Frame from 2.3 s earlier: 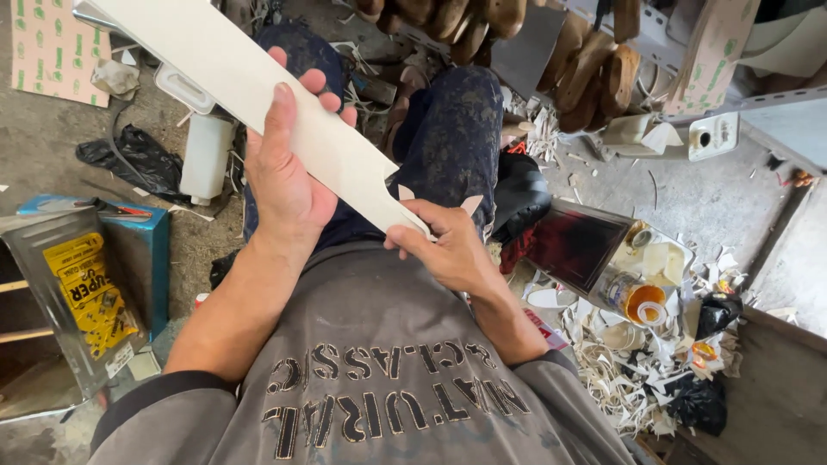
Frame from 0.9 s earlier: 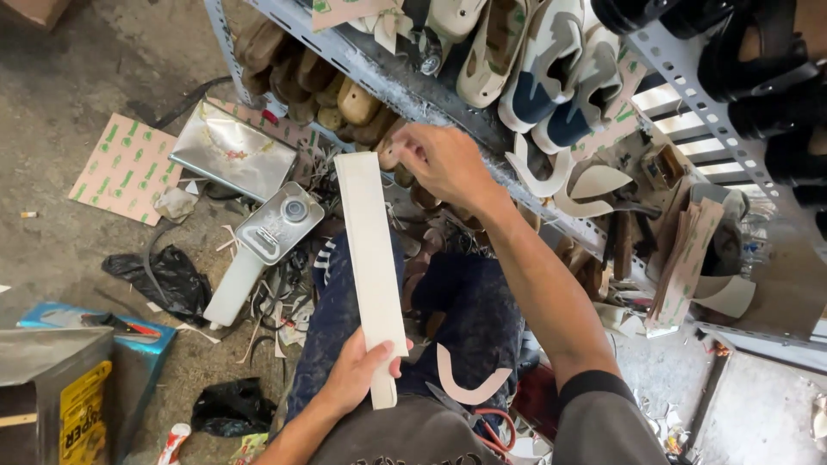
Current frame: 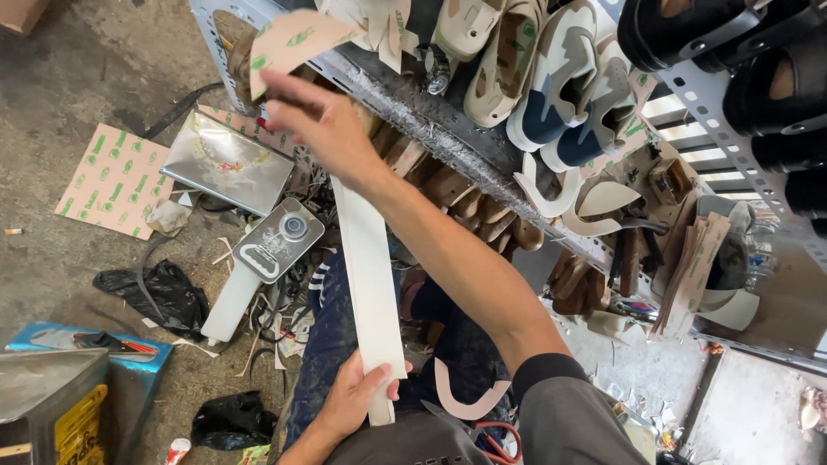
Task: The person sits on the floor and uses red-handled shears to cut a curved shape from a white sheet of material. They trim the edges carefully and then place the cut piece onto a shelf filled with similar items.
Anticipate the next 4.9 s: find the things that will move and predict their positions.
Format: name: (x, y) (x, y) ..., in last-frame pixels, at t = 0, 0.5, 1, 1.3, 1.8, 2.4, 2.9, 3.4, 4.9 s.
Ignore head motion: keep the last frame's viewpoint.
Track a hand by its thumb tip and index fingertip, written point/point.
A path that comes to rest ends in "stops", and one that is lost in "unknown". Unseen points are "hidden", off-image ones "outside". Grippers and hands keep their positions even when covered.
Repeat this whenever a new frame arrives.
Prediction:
long white sheet strip: (368, 287) (369, 288) (369, 290) (365, 292) (373, 301) (359, 292) (359, 294) (347, 296) (423, 390)
pale pink curved template with tab: hidden hidden hidden hidden hidden hidden hidden (471, 284) (492, 399)
pink board scrap with green print: (295, 41) (293, 12) (285, 25) (285, 25) (285, 25) (285, 25) (285, 25) hidden hidden
left hand: (387, 363)/(397, 349) (388, 365)/(396, 348) (385, 365)/(395, 347) (384, 366)/(391, 352) (389, 368)/(398, 355) (376, 367)/(390, 359) (375, 364)/(388, 352) (374, 376)/(379, 353) (450, 423)/(452, 388)
right hand: (270, 108)/(264, 70) (284, 40)/(290, 4) (341, 129)/(342, 133) (375, 237)/(371, 227) (446, 259)/(436, 249) (408, 65)/(397, 41) (443, 61)/(433, 66) (533, 317)/(529, 309) (507, 427)/(494, 409)

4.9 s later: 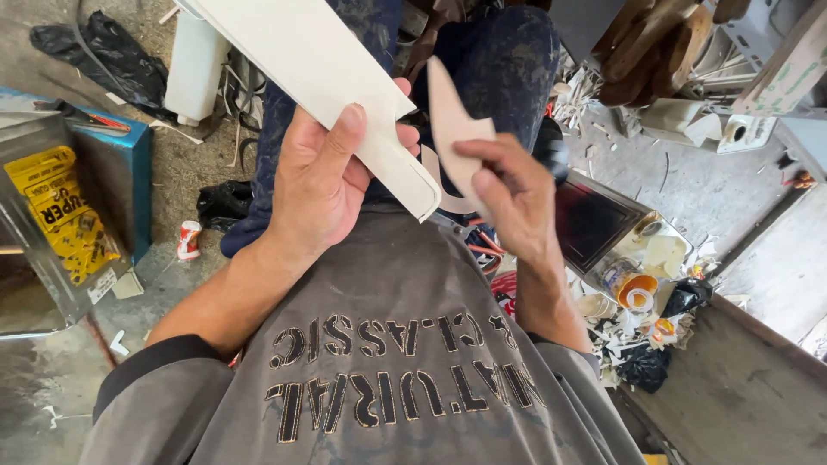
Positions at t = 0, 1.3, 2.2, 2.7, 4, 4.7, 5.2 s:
long white sheet strip: (317, 65) (334, 85) (334, 89) (340, 91) (342, 103) (321, 75) (446, 93)
pale pink curved template with tab: (457, 132) (372, 151) (359, 142) (362, 144) (375, 155) (362, 137) (417, 200)
red-handled shears: (473, 239) (473, 239) (473, 239) (473, 239) (473, 239) (490, 261) (493, 154)
left hand: (356, 114)/(378, 84) (378, 162)/(385, 142) (349, 176)/(376, 143) (364, 172)/(378, 149) (380, 191)/(379, 156) (373, 185)/(369, 131) (416, 238)/(422, 208)
right hand: (474, 169)/(460, 148) (389, 170)/(391, 136) (377, 151)/(379, 125) (391, 149)/(393, 110) (422, 188)/(422, 148) (484, 282)/(504, 285) (432, 209)/(447, 185)

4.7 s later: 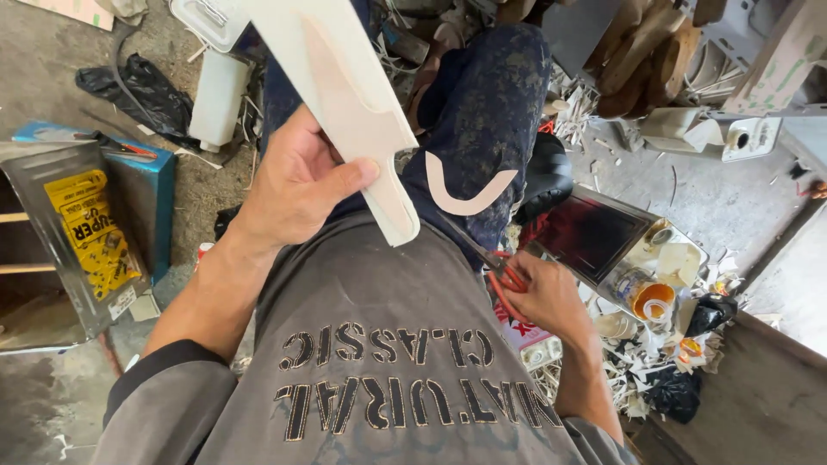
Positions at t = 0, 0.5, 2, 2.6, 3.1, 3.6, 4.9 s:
long white sheet strip: (323, 65) (441, 84) (459, 111) (456, 112) (460, 112) (456, 113) (402, 94)
pale pink curved template with tab: (362, 123) (418, 189) (397, 194) (400, 199) (404, 207) (405, 211) (392, 197)
red-handled shears: (499, 266) (494, 159) (449, 244) (449, 243) (450, 247) (448, 245) (436, 219)
left hand: (374, 167)/(368, 117) (417, 221)/(423, 194) (398, 205)/(387, 214) (398, 207)/(387, 217) (405, 212)/(395, 224) (408, 215)/(398, 227) (387, 192)/(406, 189)
right hand: (491, 281)/(512, 283) (434, 199)/(447, 176) (436, 276)/(443, 259) (434, 274)/(434, 253) (433, 273)/(438, 256) (432, 271)/(442, 259) (420, 252)/(436, 255)

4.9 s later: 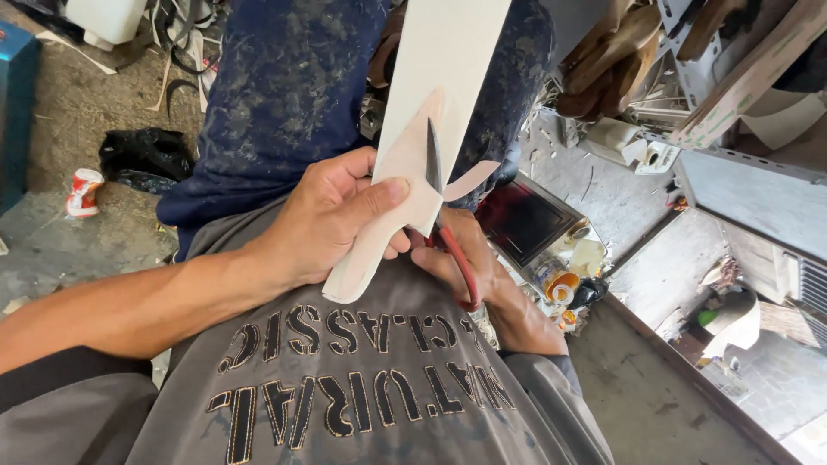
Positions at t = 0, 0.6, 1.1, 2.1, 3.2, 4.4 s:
long white sheet strip: (439, 75) (414, 50) (417, 50) (406, 56) (414, 60) (426, 55)
pale pink curved template with tab: (403, 191) (396, 168) (401, 169) (400, 178) (398, 187) (387, 196)
red-handled shears: (441, 220) (437, 203) (435, 198) (433, 188) (436, 182) (431, 173)
left hand: (404, 188)/(415, 181) (399, 162)/(414, 163) (401, 163)/(416, 163) (402, 174)/(413, 173) (403, 182)/(409, 180) (395, 187)/(401, 183)
right hand: (415, 250)/(428, 253) (397, 220)/(416, 232) (396, 208)/(412, 228) (405, 204)/(418, 224) (410, 202)/(422, 218) (411, 186)/(425, 198)

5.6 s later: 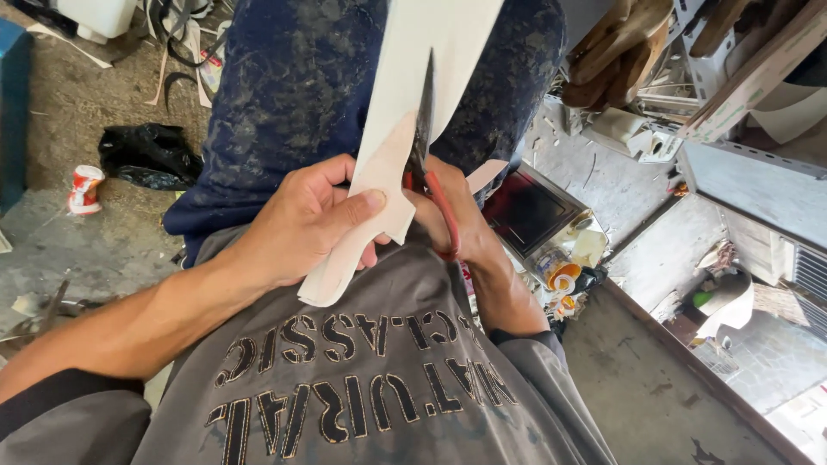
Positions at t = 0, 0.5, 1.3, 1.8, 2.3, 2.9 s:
long white sheet strip: (420, 67) (408, 66) (348, 45) (354, 17) stops
pale pink curved template with tab: (372, 204) (342, 218) (268, 219) (236, 195) (370, 125) (425, 161)
red-handled shears: (421, 168) (404, 166) (341, 145) (343, 141) (501, 144) (539, 183)
curved white cut piece: hidden hidden hidden (238, 178) (355, 96) (405, 148)
left hand: (382, 197)/(382, 196) (352, 211)/(357, 210) (280, 217)/(284, 218) (244, 188)/(256, 187) (376, 138)/(362, 122) (435, 192)/(424, 155)
right hand: (396, 189)/(422, 200) (391, 206)/(394, 217) (340, 178)/(366, 202) (340, 173)/(377, 181) (439, 181)/(434, 159) (496, 222)/(459, 202)

